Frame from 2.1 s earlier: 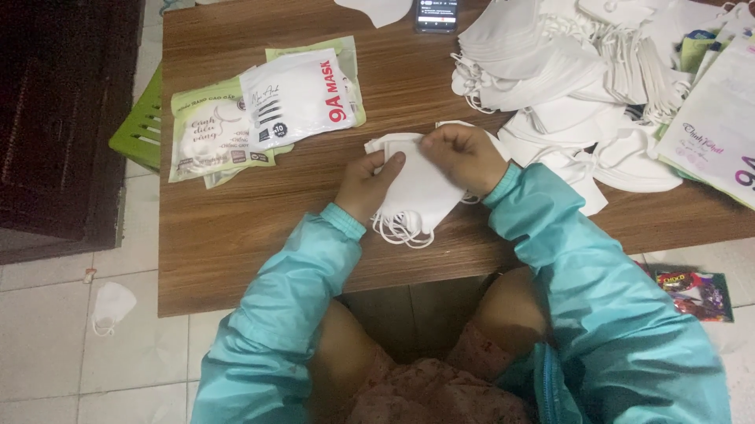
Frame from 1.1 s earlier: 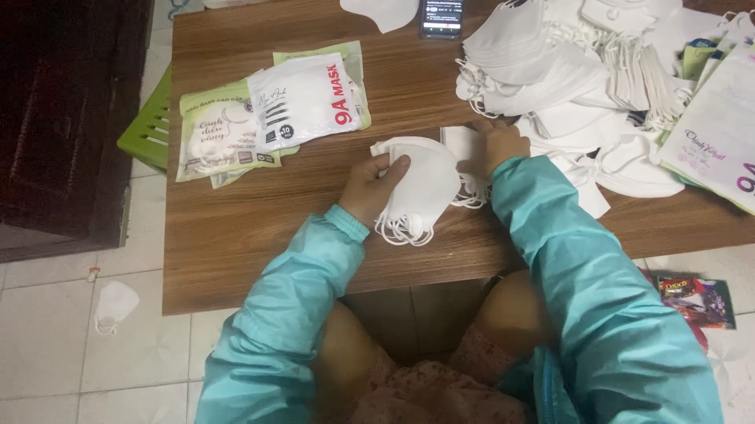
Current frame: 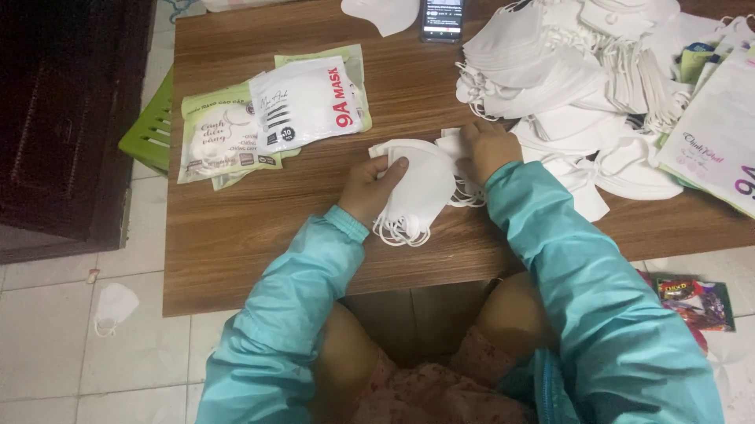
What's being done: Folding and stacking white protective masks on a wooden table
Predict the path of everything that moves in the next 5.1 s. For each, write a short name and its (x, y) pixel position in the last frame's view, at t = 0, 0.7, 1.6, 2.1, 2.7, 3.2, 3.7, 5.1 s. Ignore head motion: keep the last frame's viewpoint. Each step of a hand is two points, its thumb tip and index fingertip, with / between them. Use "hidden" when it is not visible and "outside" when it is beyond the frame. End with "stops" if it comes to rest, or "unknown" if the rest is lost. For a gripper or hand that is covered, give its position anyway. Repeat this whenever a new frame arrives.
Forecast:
stack of white masks: (416, 187) (414, 186) (414, 185) (414, 186) (404, 180) (398, 180) (416, 188) (415, 187)
white folded mask: (459, 151) (460, 154) (458, 154) (458, 153) (470, 145) (447, 178) (433, 193) hidden
left hand: (408, 158)/(412, 163) (404, 157)/(409, 162) (405, 155)/(410, 164) (403, 156)/(410, 161) (391, 148)/(397, 152) (398, 150)/(401, 156) (412, 155)/(414, 164) (404, 156)/(407, 161)
right hand: (463, 162)/(467, 134) (469, 154)/(471, 133) (466, 146)/(468, 141) (470, 148)/(467, 141) (485, 111)/(488, 100) (441, 139)/(441, 136) (422, 163)/(420, 162) (457, 168)/(478, 126)

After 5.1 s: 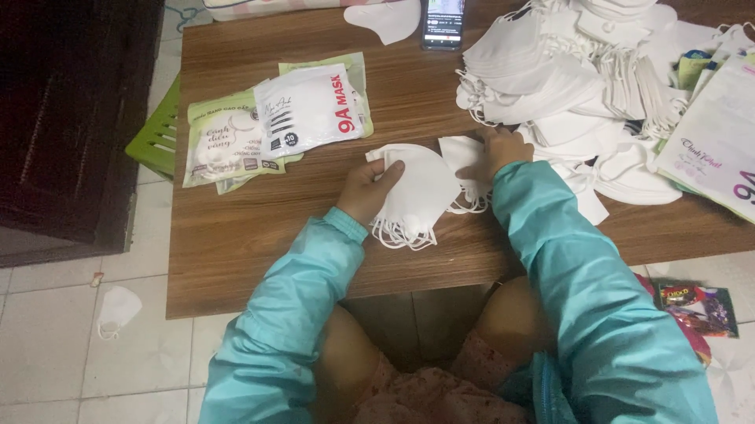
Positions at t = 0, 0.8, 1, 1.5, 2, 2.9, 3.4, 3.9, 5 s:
stack of white masks: (416, 192) (407, 188) (409, 182) (400, 183) (408, 183) (413, 186) (420, 192) stops
white folded mask: (467, 160) (469, 157) (471, 151) (441, 162) (424, 179) (417, 184) (426, 194) hidden hidden
left hand: (405, 161)/(408, 167) (398, 157)/(389, 151) (393, 155)/(394, 154) (387, 150)/(393, 149) (393, 152)/(401, 152) (393, 154)/(397, 148) (414, 170)/(419, 161) stops
right hand: (458, 173)/(478, 133) (475, 146)/(483, 133) (479, 131)/(483, 122) (448, 148)/(450, 146) (430, 164)/(433, 162) (420, 175)/(425, 157) (422, 166)/(422, 162) (462, 165)/(470, 132) (462, 169)/(466, 155)

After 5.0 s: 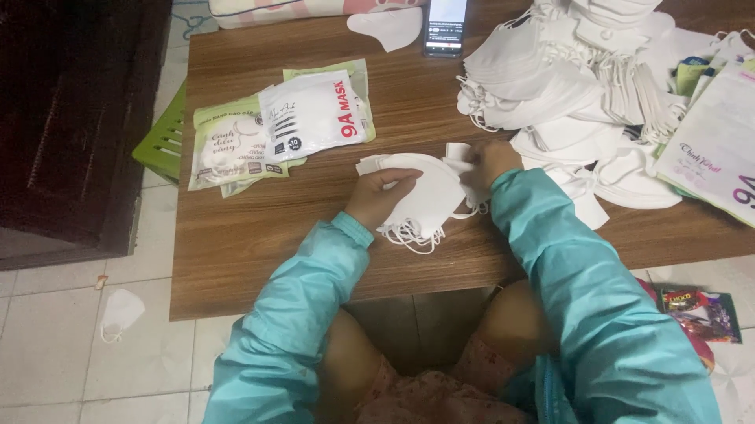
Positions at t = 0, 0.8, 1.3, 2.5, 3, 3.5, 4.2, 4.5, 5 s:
stack of white masks: (421, 197) (418, 196) (404, 194) (408, 186) (408, 186) (407, 187) (399, 188) (407, 190) (408, 191)
white folded mask: (465, 165) (473, 161) (464, 152) (413, 185) hidden hidden hidden hidden hidden
white folded mask: hidden hidden hidden (470, 166) (471, 170) (472, 161) (444, 187) (434, 191) (428, 194)
left hand: (415, 176)/(418, 170) (414, 175)/(416, 170) (395, 158)/(402, 165) (396, 158)/(399, 160) (395, 159)/(398, 160) (392, 159)/(395, 161) (403, 159)/(399, 163) (397, 156)/(403, 160) (403, 159)/(409, 165)
right hand: (464, 175)/(467, 161) (473, 159)/(477, 142) (469, 142)/(473, 136) (470, 170)/(479, 139) (473, 172)/(481, 150) (482, 146)/(488, 140) (442, 166)/(441, 163) (433, 171)/(433, 168) (424, 173)/(424, 169)

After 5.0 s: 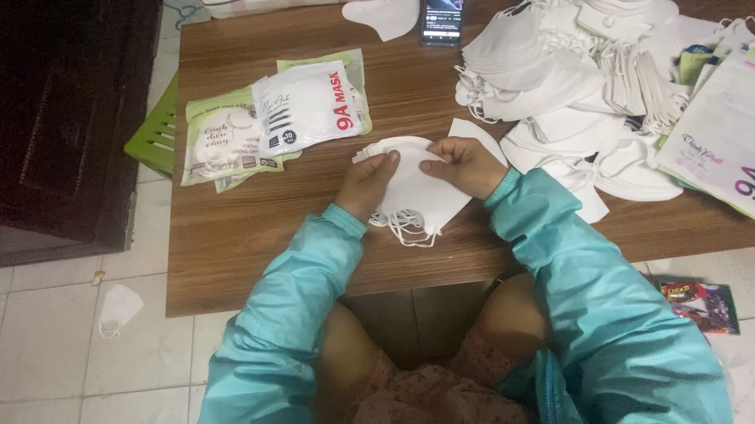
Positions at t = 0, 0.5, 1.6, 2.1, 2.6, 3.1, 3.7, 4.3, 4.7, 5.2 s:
stack of white masks: (406, 185) (408, 182) (403, 188) (402, 188) (400, 189) (405, 190) (410, 193) (400, 187) (379, 193) (407, 129)
white folded mask: (426, 188) (413, 183) (411, 185) hidden hidden hidden hidden hidden hidden hidden
white folded mask: (474, 134) (462, 152) (474, 144) (463, 142) (424, 184) (425, 192) (423, 197) (407, 175) (357, 142) (353, 157)
left hand: (400, 153)/(406, 158) (396, 153)/(394, 158) (394, 156)/(394, 159) (392, 156)/(384, 160) (394, 150)/(399, 156) (401, 153)/(403, 158) (400, 159)/(404, 164) (383, 142)/(372, 136) (313, 121)/(324, 116) (322, 144)/(302, 115)
right hand: (421, 166)/(421, 163) (460, 142)/(464, 137) (476, 142)/(484, 126) (475, 126)/(477, 119) (425, 166)/(427, 164) (422, 172)/(422, 171) (420, 177)/(420, 175) (431, 148)/(429, 161) (375, 201)/(378, 176) (403, 195)/(406, 175)

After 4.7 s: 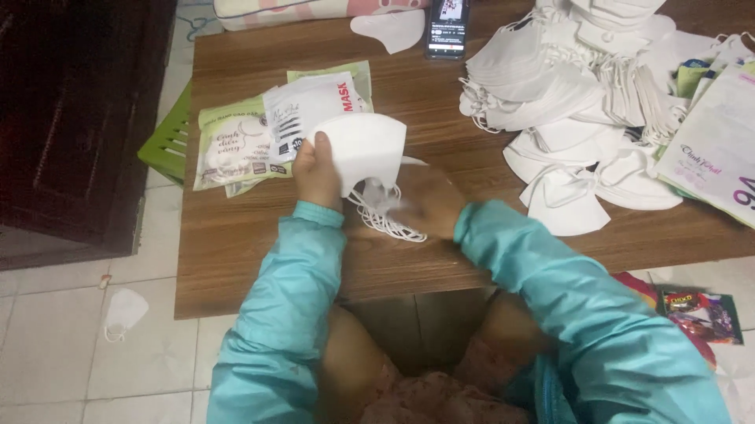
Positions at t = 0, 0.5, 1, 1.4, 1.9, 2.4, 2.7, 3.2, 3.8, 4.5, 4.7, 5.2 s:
stack of white masks: (395, 200) (413, 138) (430, 89) (438, 37) stops
white folded mask: hidden hidden (446, 74) (446, 74) (446, 74) (446, 74) (458, 60) (427, 62) (401, 71) (408, 73) (403, 76) (394, 85)
white folded mask: (363, 151) (364, 169) (363, 159) (339, 131) (388, 149) (392, 154) (400, 153) (397, 149) hidden hidden hidden hidden
left hand: (320, 130)/(331, 126) (328, 153)/(309, 124) (348, 152)/(343, 133) (322, 116)/(320, 103) (375, 131)/(377, 124) (378, 140)/(383, 135) (391, 141)/(393, 136) (414, 151)/(413, 147) (380, 132)/(385, 134) (394, 138)/(398, 141) (391, 137)/(397, 141) (386, 139)/(391, 138)
right hand: (380, 208)/(382, 184) (406, 202)/(409, 183) (435, 163)/(441, 118) (434, 160)/(451, 123) (445, 165)/(457, 130) (470, 153)/(482, 123) (478, 128)/(484, 116) (433, 161)/(433, 157) (461, 150)/(470, 112) (461, 153)/(472, 132) (465, 150)/(474, 132) (469, 123)/(476, 115)

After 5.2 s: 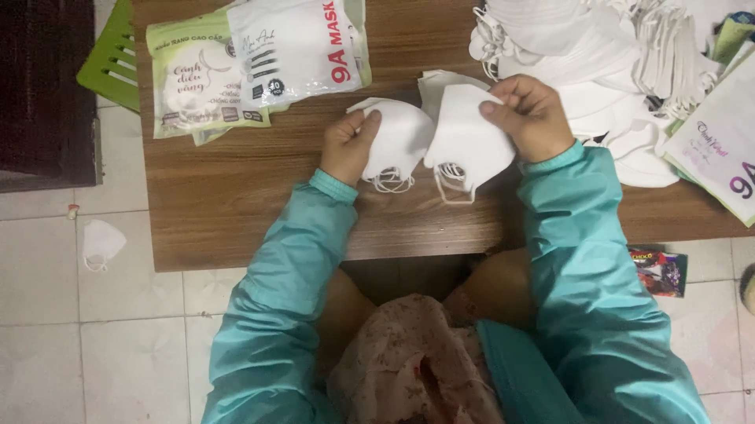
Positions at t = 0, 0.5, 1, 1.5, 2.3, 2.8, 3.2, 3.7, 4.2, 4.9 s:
white folded mask: hidden hidden hidden (467, 119) (467, 126) (456, 148) (430, 156) (427, 163) (423, 158) (414, 155)
white folded mask: (468, 139) (428, 154) (423, 160) (410, 152) (411, 152) hidden hidden hidden hidden hidden
left hand: (379, 115)/(385, 110) (399, 122)/(410, 131) (404, 126)/(414, 134) (390, 123)/(400, 125) (391, 125)/(400, 128) (387, 115)/(398, 118) (401, 123)/(412, 129) (408, 130)/(416, 135) (400, 128)/(410, 130) (398, 128)/(406, 131)
right hand: (482, 106)/(491, 97) (435, 129)/(440, 122) (429, 136)/(432, 127) (464, 117)/(479, 81) (472, 109)/(478, 90) (460, 120)/(465, 110) (436, 130)/(440, 123) (427, 138)/(430, 128) (435, 125)/(438, 118) (458, 124)/(481, 74)

